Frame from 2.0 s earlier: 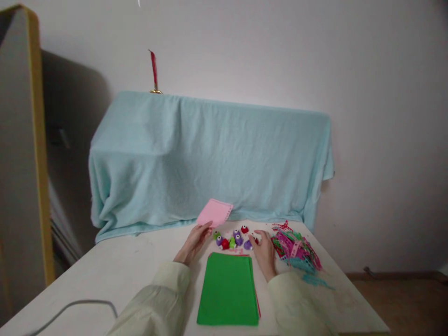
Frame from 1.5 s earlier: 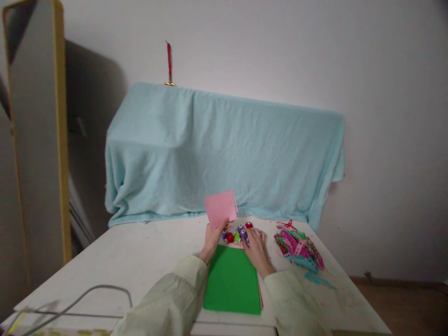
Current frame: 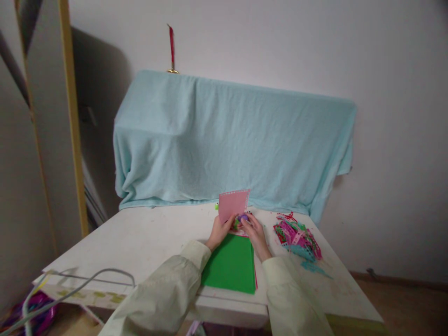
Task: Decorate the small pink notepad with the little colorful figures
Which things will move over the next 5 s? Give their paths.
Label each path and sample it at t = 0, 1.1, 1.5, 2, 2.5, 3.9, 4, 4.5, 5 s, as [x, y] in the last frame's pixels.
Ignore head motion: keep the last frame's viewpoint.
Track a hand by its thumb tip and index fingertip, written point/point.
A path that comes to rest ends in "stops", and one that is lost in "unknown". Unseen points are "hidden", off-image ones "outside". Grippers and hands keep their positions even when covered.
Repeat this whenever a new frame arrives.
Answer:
left hand: [235, 216]/[235, 222] [236, 217]/[235, 223] [237, 218]/[236, 219] [238, 218]/[238, 219] [241, 220]/[241, 215] [237, 217]/[236, 220] stops

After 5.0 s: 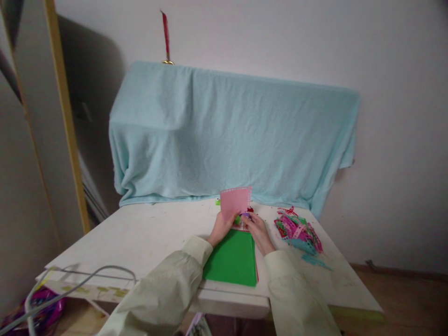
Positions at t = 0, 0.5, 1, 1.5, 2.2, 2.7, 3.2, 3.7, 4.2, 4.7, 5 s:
left hand: [238, 213]/[238, 214] [237, 212]/[237, 214] [239, 214]/[239, 216] [239, 214]/[239, 215] [239, 215]/[239, 221] [242, 217]/[241, 221] [239, 214]/[239, 223] [235, 211]/[235, 219] [234, 209]/[234, 216] [238, 213]/[237, 218] [239, 214]/[239, 220]

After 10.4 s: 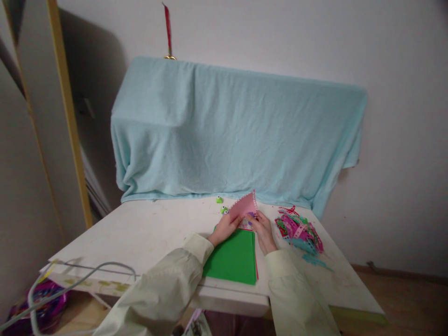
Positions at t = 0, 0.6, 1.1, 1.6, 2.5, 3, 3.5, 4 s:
pink paper square with punched edges: [244, 205] [242, 203] [241, 201] [242, 200] [237, 197] [232, 200] stops
left hand: [244, 216]/[243, 222] [241, 214]/[239, 225] [238, 211]/[236, 224] [237, 211]/[235, 224] [233, 207]/[233, 221] [236, 208]/[242, 221] [237, 209]/[245, 219] [239, 211]/[245, 219]
right hand: [249, 215]/[251, 215] [257, 211]/[255, 211] [264, 206]/[255, 211] [267, 207]/[257, 218] unknown

